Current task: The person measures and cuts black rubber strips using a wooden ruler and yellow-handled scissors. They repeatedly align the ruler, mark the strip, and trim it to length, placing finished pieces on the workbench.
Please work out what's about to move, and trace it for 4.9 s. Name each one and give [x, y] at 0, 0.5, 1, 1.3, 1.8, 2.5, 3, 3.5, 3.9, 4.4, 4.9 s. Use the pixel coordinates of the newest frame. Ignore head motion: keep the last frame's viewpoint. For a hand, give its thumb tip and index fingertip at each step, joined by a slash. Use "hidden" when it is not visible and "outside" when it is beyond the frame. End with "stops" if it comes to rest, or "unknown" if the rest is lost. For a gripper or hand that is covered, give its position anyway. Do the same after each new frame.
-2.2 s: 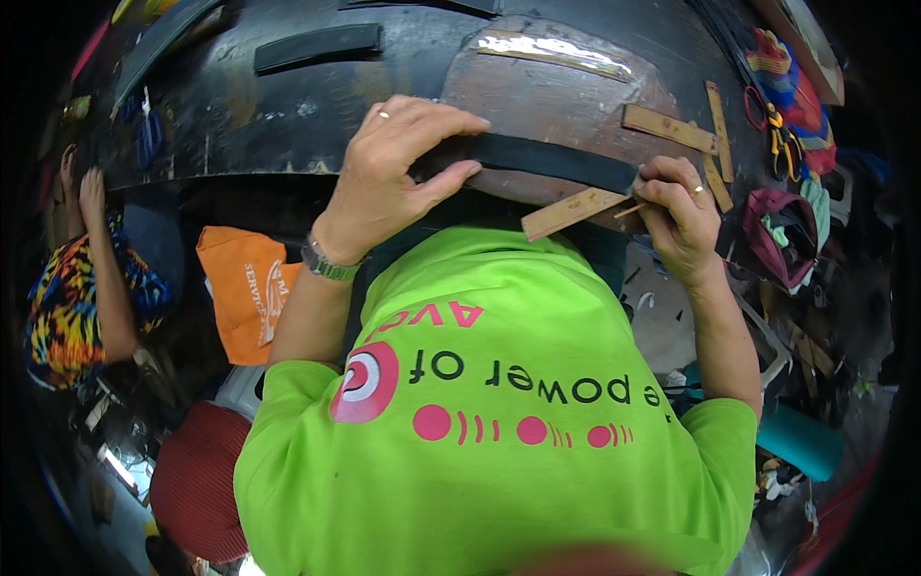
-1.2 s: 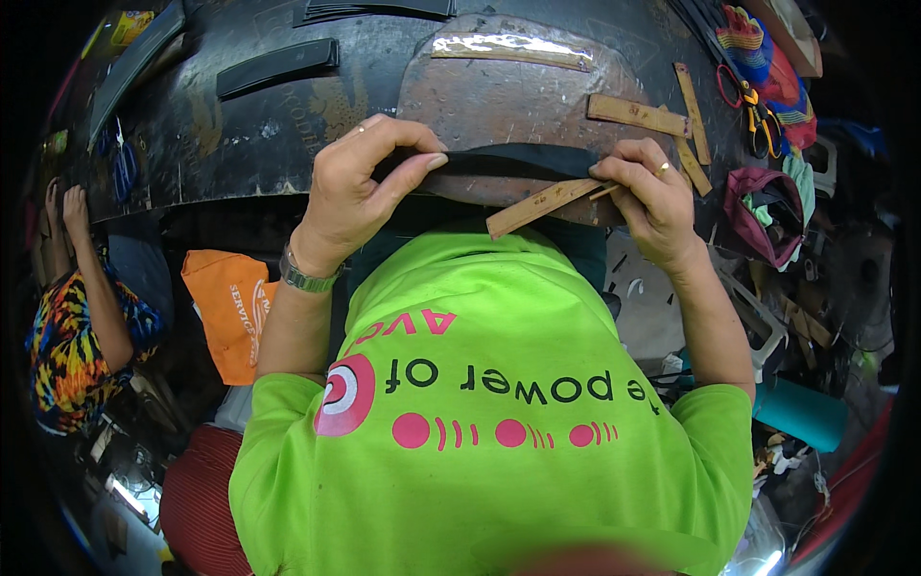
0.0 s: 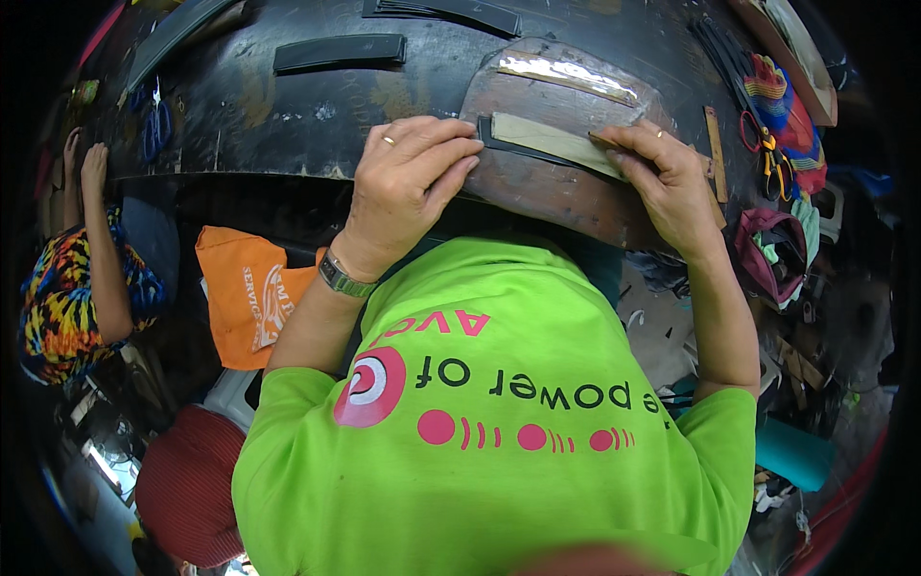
thin marking pen: [604, 143] [588, 145] [597, 147] [618, 166] [613, 171] [616, 171] [698, 150] [663, 151] [664, 137] [660, 148] [656, 160]
left hand: [467, 162]/[471, 145] [466, 165]/[481, 145] [467, 165]/[482, 144] [465, 166]/[487, 142] [464, 172]/[485, 146] [515, 230]/[561, 155] [502, 197]/[569, 155] [509, 185]/[577, 159] stops
right hand: [616, 156]/[601, 134] [604, 156]/[591, 138] [610, 158]/[605, 133] [624, 176]/[625, 147] [620, 179]/[622, 150] [618, 174]/[617, 145] [694, 142]/[670, 122] [645, 155]/[637, 140] [643, 151]/[639, 137] [621, 184]/[613, 172] [627, 160]/[628, 145]

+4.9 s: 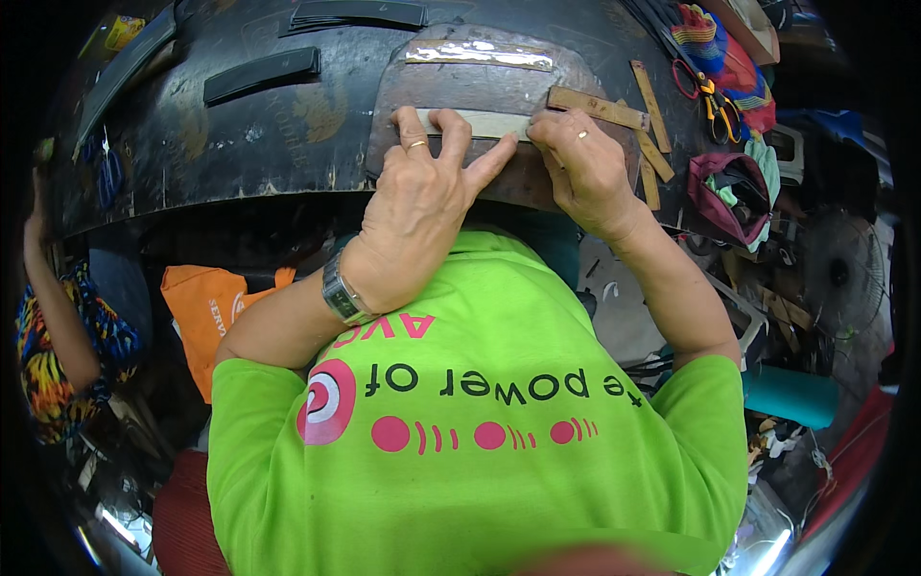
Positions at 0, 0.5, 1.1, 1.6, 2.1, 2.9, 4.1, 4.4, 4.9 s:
pale template ruler strip: [479, 124] [482, 124] [485, 124] [486, 124] [487, 122] [508, 72] [588, 77] [544, 100] [479, 118]
black rubber strip: hidden hidden hidden hidden [499, 136] [468, 97] outside stops
black rubber strip: hidden hidden hidden hidden hidden hidden [459, 30] [507, 132] [467, 131]
thin marking pen: [583, 119] [581, 132] [599, 118] [581, 149] [621, 128] hidden [653, 110] [619, 112] [535, 109]
left hand: [439, 173]/[503, 135] [446, 168]/[508, 135] [452, 166]/[524, 132] [452, 167]/[521, 131] [465, 140]/[464, 106] [431, 86]/[441, 54] [423, 48]/[429, 34] [475, 146]/[482, 117] [411, 122]/[417, 80]
right hand: [554, 125]/[551, 110] [553, 145]/[549, 127] [567, 124]/[565, 107] [560, 154]/[553, 139] [603, 145]/[584, 139] [574, 92]/[572, 84] [626, 122]/[619, 109] [595, 131]/[586, 115] [536, 135]/[527, 110]

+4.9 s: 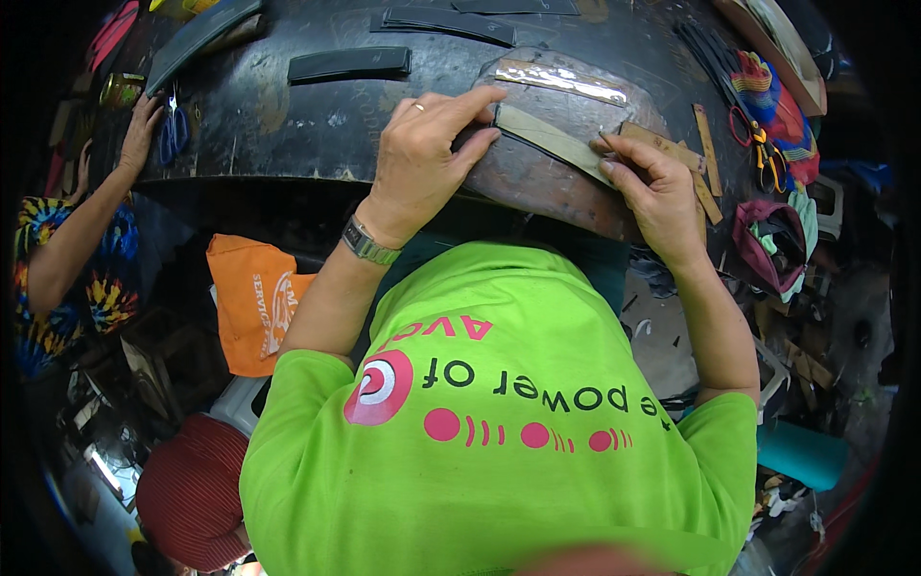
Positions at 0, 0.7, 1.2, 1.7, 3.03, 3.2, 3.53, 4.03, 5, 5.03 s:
pale template ruler strip: [554, 141] [552, 140] [563, 143] [559, 142] [563, 147] [563, 147] [561, 147] [563, 150] [578, 153] [579, 153]
black rubber strip: [544, 151] [550, 129] [554, 131] [552, 130] [557, 131] [557, 129] [559, 130] [560, 132] [558, 149] [558, 150]
thin marking pen: [604, 140] [598, 143] hidden hidden [661, 163] [662, 157] [665, 145] [668, 124] [730, 133] [729, 130]
left hand: [492, 134]/[504, 96] [492, 135]/[501, 122] [489, 135]/[502, 119] [511, 232]/[563, 155] [496, 190]/[561, 151] [500, 196]/[564, 151] [499, 197]/[563, 153] [503, 190]/[565, 151] [518, 142]/[523, 117] [517, 141]/[522, 118]
right hand: [604, 164]/[597, 140] [605, 161]/[598, 139] [609, 188]/[616, 161] [610, 187]/[615, 163] [633, 168]/[631, 158] [621, 185]/[616, 172] [610, 199]/[604, 186] [662, 121]/[649, 114] [719, 136]/[721, 128] [721, 137]/[722, 129]

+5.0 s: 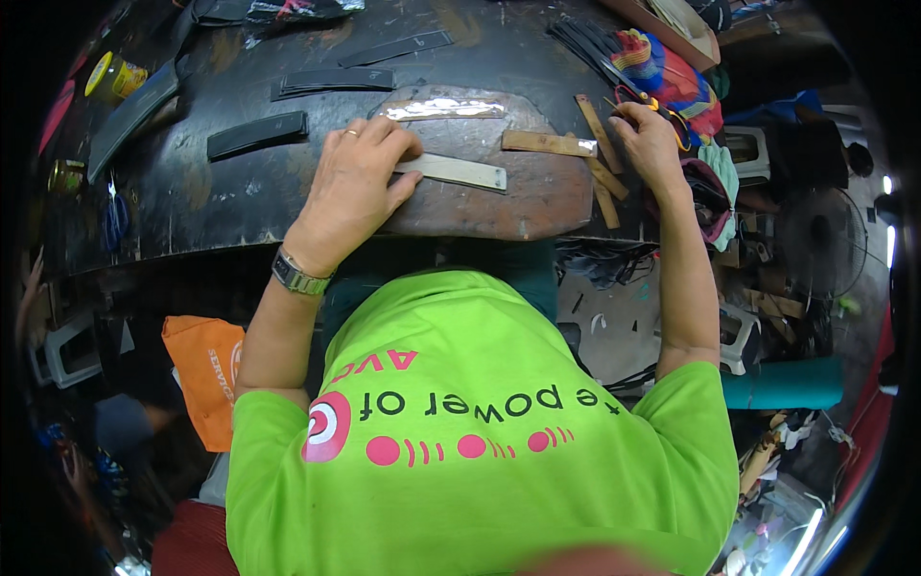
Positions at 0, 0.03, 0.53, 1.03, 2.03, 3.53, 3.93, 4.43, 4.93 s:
pale template ruler strip: [449, 170] [451, 169] [463, 167] [448, 196] [289, 182] stops
black rubber strip: [449, 173] [449, 173] [448, 182] [453, 168] [448, 158] [451, 157] [450, 149] [455, 154] [455, 157]
yellow-handled scissors: [655, 108] [655, 108] [655, 108] [653, 108] [539, 199] [487, 200] stops
thin marking pen: [619, 111] [618, 109] [574, 127] stops
left hand: [412, 176]/[411, 152] [411, 175]/[411, 153] [405, 173]/[400, 149] [413, 184]/[406, 169] [404, 163]/[385, 140] [433, 98]/[399, 55] [442, 105]/[406, 58] [441, 109]/[413, 58] [442, 106]/[421, 63]
right hand: [609, 117]/[611, 110] [611, 117]/[612, 110] [610, 111]/[609, 98] [674, 127]/[671, 118] [584, 227]/[589, 214] [491, 250]/[499, 240] [488, 250]/[500, 242] [490, 253]/[501, 248] [495, 254]/[506, 250]

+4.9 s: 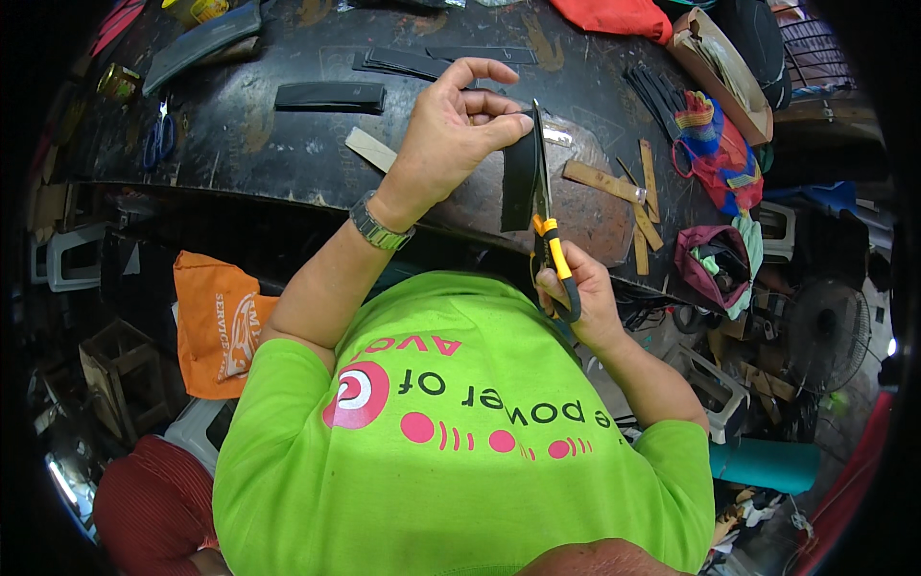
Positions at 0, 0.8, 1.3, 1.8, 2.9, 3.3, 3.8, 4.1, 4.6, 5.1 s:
pale template ruler strip: [374, 151] [374, 151] [374, 151] [374, 151] [374, 151] [374, 151] [374, 151] [374, 151] [407, 172] [414, 174]
black rubber strip: [489, 53] [522, 56] [571, 60] [564, 95] [549, 106] [540, 123] [543, 191] [499, 173] [529, 92] [554, 101]
black rubber strip: [518, 171] [571, 110] stops
yellow-handled scissors: [545, 225] [607, 187] [616, 186] [613, 189] [606, 189] [672, 159] [678, 144] stops
left hand: [524, 122]/[512, 76] [512, 63]/[504, 45] [575, 63]/[569, 50] [596, 92]/[584, 99] [594, 98]/[587, 102] [581, 111]/[574, 107] [557, 174]/[572, 153] [455, 136]/[467, 109] [381, 186]/[399, 154] [390, 184]/[403, 155]
right hand: [533, 272]/[543, 271] [599, 226]/[586, 222] [614, 219]/[596, 224] [607, 229]/[593, 223] [594, 227]/[597, 232] [672, 195]/[676, 198] [677, 152]/[689, 134] [530, 193]/[537, 173] [561, 108]/[559, 99] [622, 186]/[621, 166]

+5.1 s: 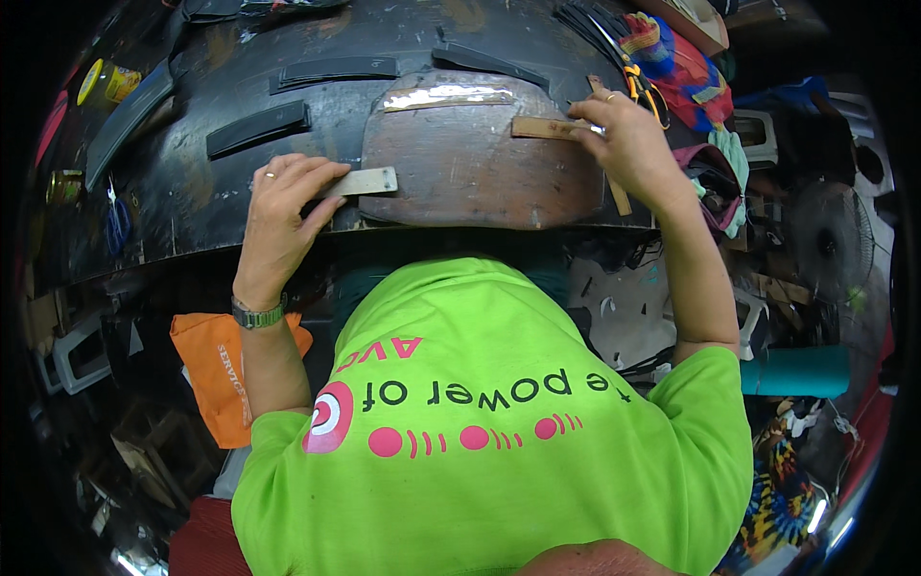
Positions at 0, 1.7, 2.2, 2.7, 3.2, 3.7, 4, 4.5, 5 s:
pale template ruler strip: [353, 183] [455, 184] [454, 184] [443, 166] stops
black rubber strip: [340, 68] [340, 68] [340, 68] [340, 68] [360, 69] [355, 69] [356, 65] [358, 65] [354, 56]
short wooden ruler with taped end: [558, 130] [610, 107] [610, 107] [610, 107] [610, 107] [610, 107] [610, 107] [610, 107] hidden
long glossy taped ruler: [448, 96] [448, 96] [448, 96] [448, 96] [445, 98] [450, 101] [451, 101] [556, 44] [516, 19]
left hand: [339, 196]/[343, 164] [440, 200]/[446, 169] [445, 199]/[450, 168] [384, 102]/[381, 70] [345, 75]/[346, 50] [347, 78]/[347, 51] [349, 74]/[346, 52] [350, 72]/[346, 50] [345, 61]/[343, 51]
right hand: [580, 129]/[575, 108] [623, 116]/[619, 85] [591, 110]/[585, 82] [497, 162]/[486, 132] [497, 106]/[495, 80] [495, 115]/[498, 89] [495, 115]/[498, 89] [583, 69]/[585, 59] [535, 43]/[540, 23]

